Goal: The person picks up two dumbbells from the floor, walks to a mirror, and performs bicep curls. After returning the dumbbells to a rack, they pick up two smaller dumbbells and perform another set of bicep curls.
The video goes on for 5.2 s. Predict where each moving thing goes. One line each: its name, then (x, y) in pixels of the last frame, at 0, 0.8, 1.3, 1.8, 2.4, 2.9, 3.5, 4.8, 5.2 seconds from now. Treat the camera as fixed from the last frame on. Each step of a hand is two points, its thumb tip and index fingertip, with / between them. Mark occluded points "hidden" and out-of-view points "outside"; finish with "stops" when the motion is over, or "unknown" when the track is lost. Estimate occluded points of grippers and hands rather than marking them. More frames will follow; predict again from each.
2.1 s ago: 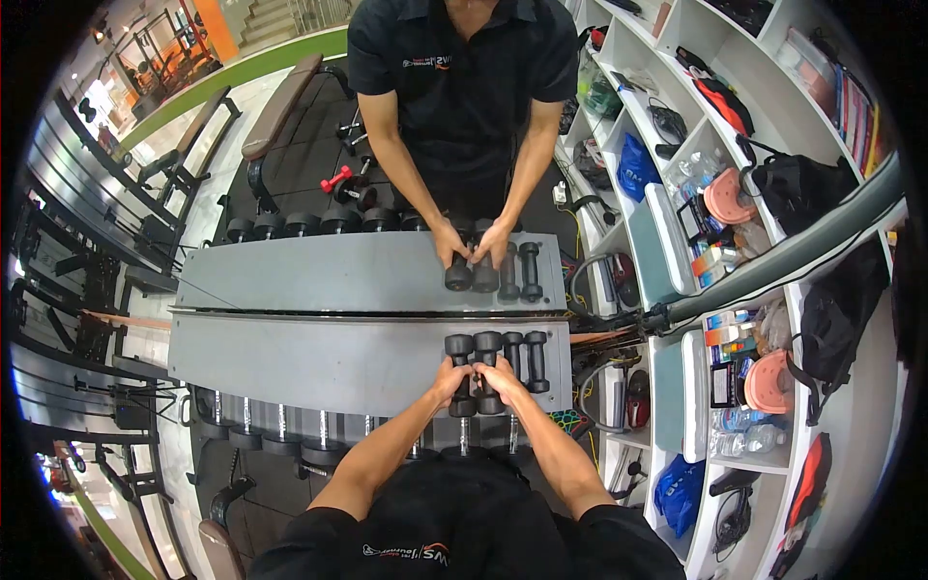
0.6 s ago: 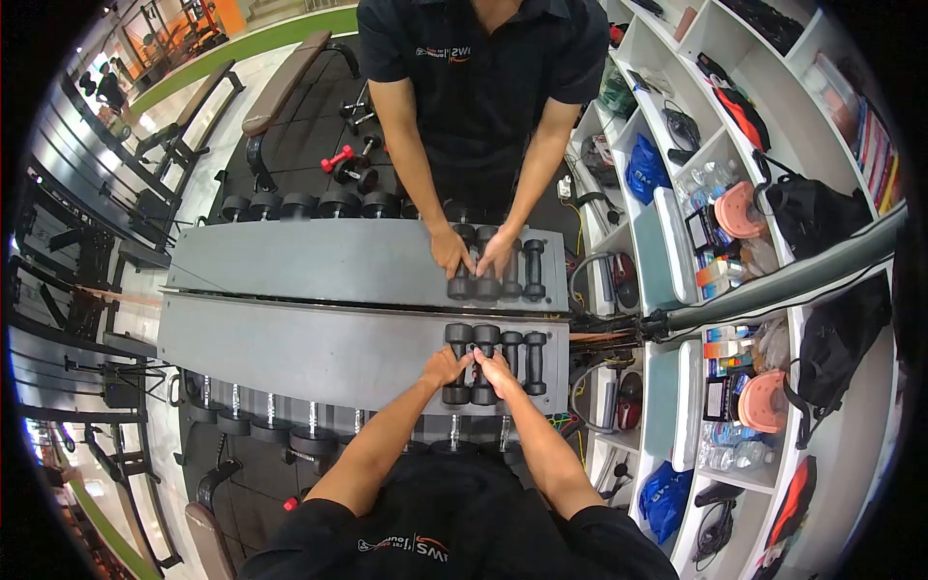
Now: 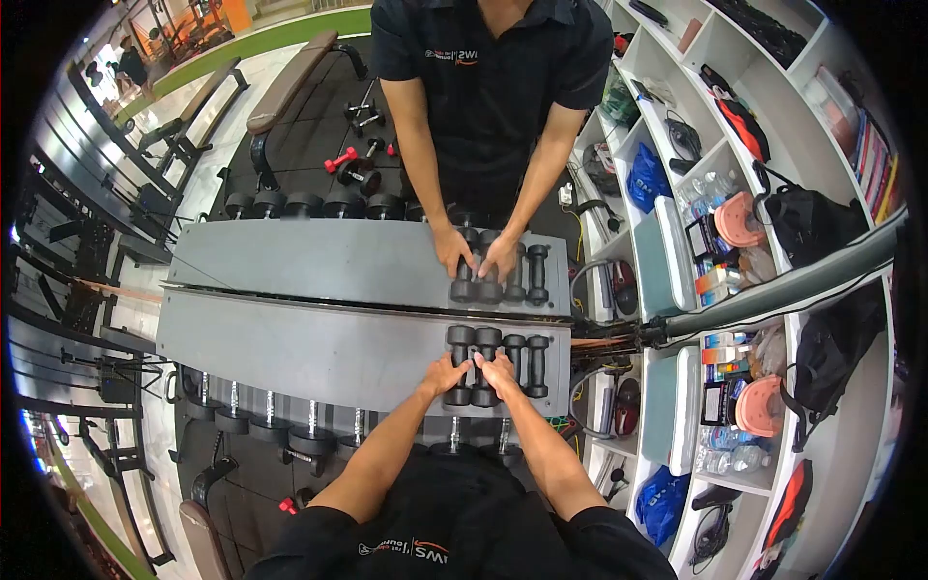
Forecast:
left hand: (471, 363)/(447, 358) (477, 368)/(451, 363) (436, 388)/(434, 379) (387, 424)/(388, 398) (337, 460)/(335, 429) (366, 500)/(356, 467) (359, 560)/(346, 528) outside outside
right hand: (473, 354)/(497, 350) (485, 384)/(497, 358) (485, 419)/(492, 389) (450, 438)/(467, 399) (412, 466)/(421, 429) (456, 491)/(456, 456) (451, 520)/(438, 486) (280, 566)/(269, 545) (259, 568)/(255, 552)

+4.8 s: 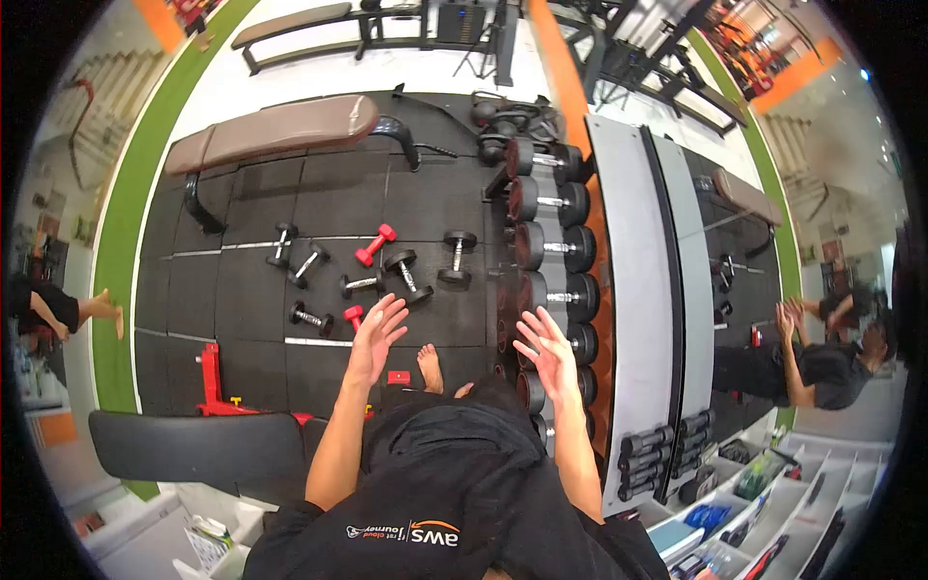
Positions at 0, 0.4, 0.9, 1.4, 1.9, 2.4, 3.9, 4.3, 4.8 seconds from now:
left hand: (378, 312)/(393, 296) (346, 306)/(360, 287) (330, 299)/(334, 282) (303, 323)/(306, 305) (241, 378)/(247, 356) (229, 393)/(237, 373) (215, 301)/(227, 295) (224, 308)/(230, 306) (285, 304)/(283, 310)
right hand: (544, 339)/(540, 309) (512, 295)/(497, 273) (506, 222)/(480, 212) (451, 211)/(426, 209) (342, 251)/(327, 251) (305, 262)/(298, 261) (280, 214)/(283, 225) (272, 253)/(281, 254) (325, 311)/(320, 291)

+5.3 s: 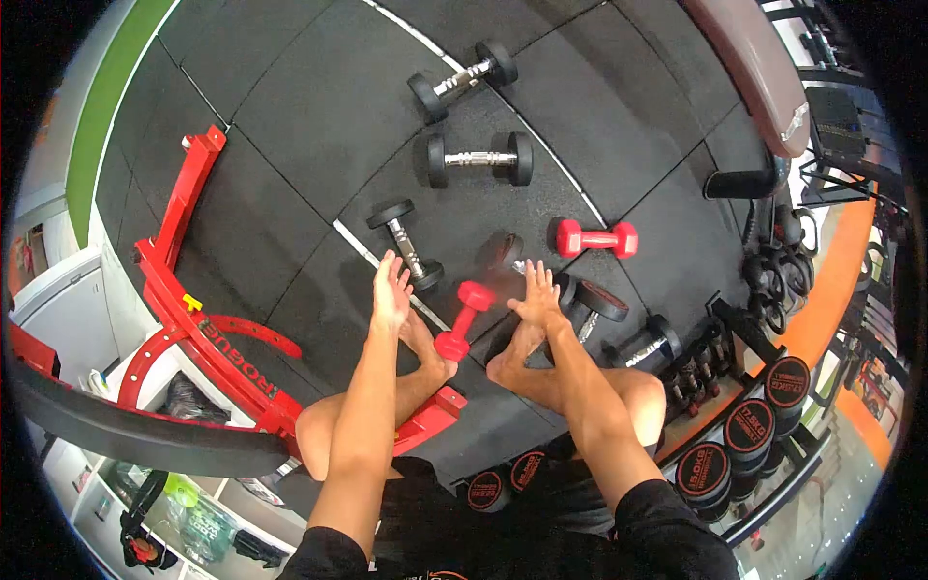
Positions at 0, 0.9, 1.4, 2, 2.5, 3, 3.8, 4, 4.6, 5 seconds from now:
black 2.5 kg chrome-handled dumbbell: (406, 248) (412, 249) (423, 318) outside hidden hidden hidden hidden outside outside
black 2.5 kg chrome-handled dumbbell: (525, 271) (529, 278) (541, 296) outside outside hidden outside outside outside outside
left hand: (389, 253)/(390, 249) (422, 226)/(414, 238) (439, 297)/(419, 313) outside unknown
right hand: (507, 304)/(529, 261) (513, 279)/(520, 269) (522, 287)/(536, 280) outside outside unknown

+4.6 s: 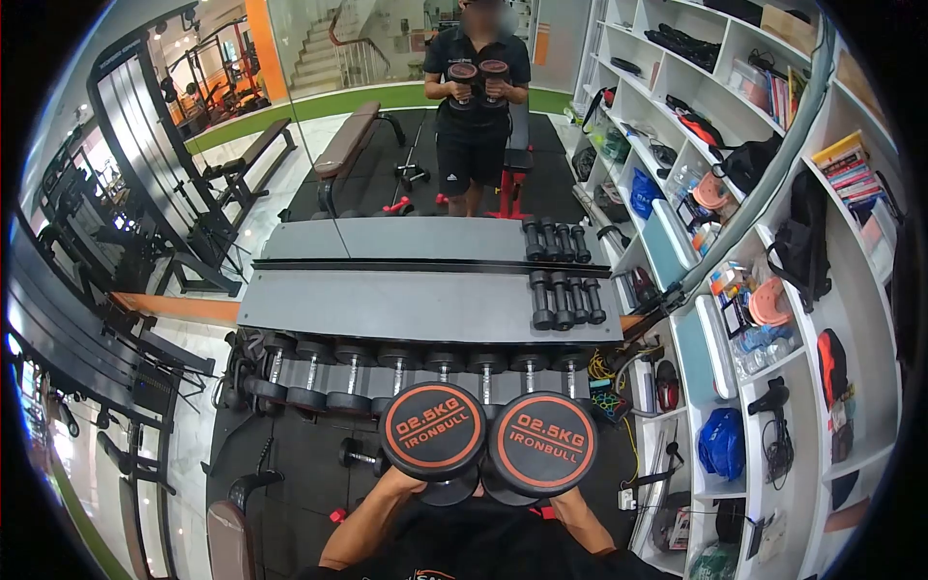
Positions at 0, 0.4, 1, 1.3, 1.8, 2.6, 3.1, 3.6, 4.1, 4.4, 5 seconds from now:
black 2.5 kg chrome-handled dumbbell: (436, 449) (419, 378) (437, 337) (445, 327) (457, 308) (458, 296) (439, 308) (423, 349) (433, 318) (444, 307) (468, 288)
black 2.5 kg chrome-handled dumbbell: (534, 457) (512, 396) (522, 367) (534, 352) (536, 326) (525, 289) (518, 291) (515, 294) stops
left hand: (442, 455)/(445, 448) (421, 383)/(425, 372) (449, 329)/(452, 325) (460, 318)/(461, 316) (467, 302)/(466, 303) (464, 287)/(463, 292) (445, 305)/(446, 311) (426, 350)/(429, 353) (441, 316)/(442, 319) (454, 304)/(453, 308) (481, 281)/(474, 283)
right hand: (509, 452)/(513, 431) (488, 390)/(494, 374) (497, 364)/(501, 353) (508, 352)/(511, 343) (516, 333)/(517, 326) (510, 274)/(517, 282) (504, 277)/(512, 286) (502, 280)/(509, 287) (502, 282)/(510, 289) stops

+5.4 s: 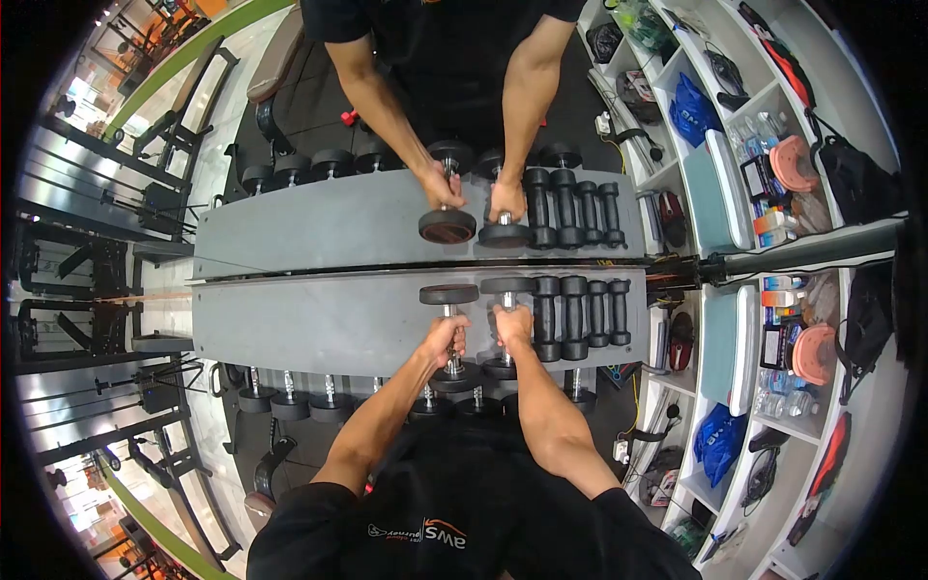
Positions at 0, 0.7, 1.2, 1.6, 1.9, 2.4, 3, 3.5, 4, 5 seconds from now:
left hand: (470, 321)/(458, 327) (470, 316)/(463, 321) (462, 312)/(451, 318) (488, 367)/(467, 323) (482, 387)/(480, 357) (480, 383)/(474, 367) (478, 378)/(474, 371) (476, 382)/(473, 371) (475, 382)/(475, 369) (490, 415)/(476, 385)
right hand: (496, 306)/(500, 316) (496, 306)/(501, 316) (496, 309)/(500, 319) (496, 306)/(499, 315) (496, 307)/(500, 318) (496, 307)/(500, 319) (496, 308)/(500, 319) (493, 308)/(499, 319) (493, 385)/(494, 364) (506, 418)/(495, 387)

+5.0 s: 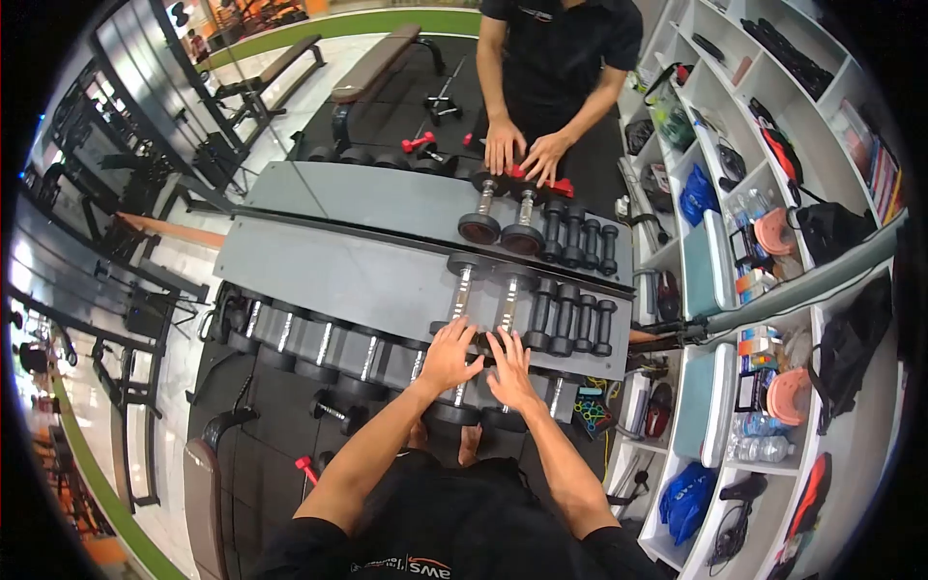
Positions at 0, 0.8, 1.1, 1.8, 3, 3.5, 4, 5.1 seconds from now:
left hand: (480, 359)/(475, 326) (384, 445)/(368, 415) (332, 487)/(313, 461) (288, 562)/(274, 547) outside outside outside outside
right hand: (491, 375)/(490, 335) (441, 422)/(429, 378) (375, 453)/(350, 411) (288, 528)/(257, 498) (272, 544)/(253, 530) (250, 537)/(236, 525) (246, 557)/(236, 547) (255, 496)/(256, 494)

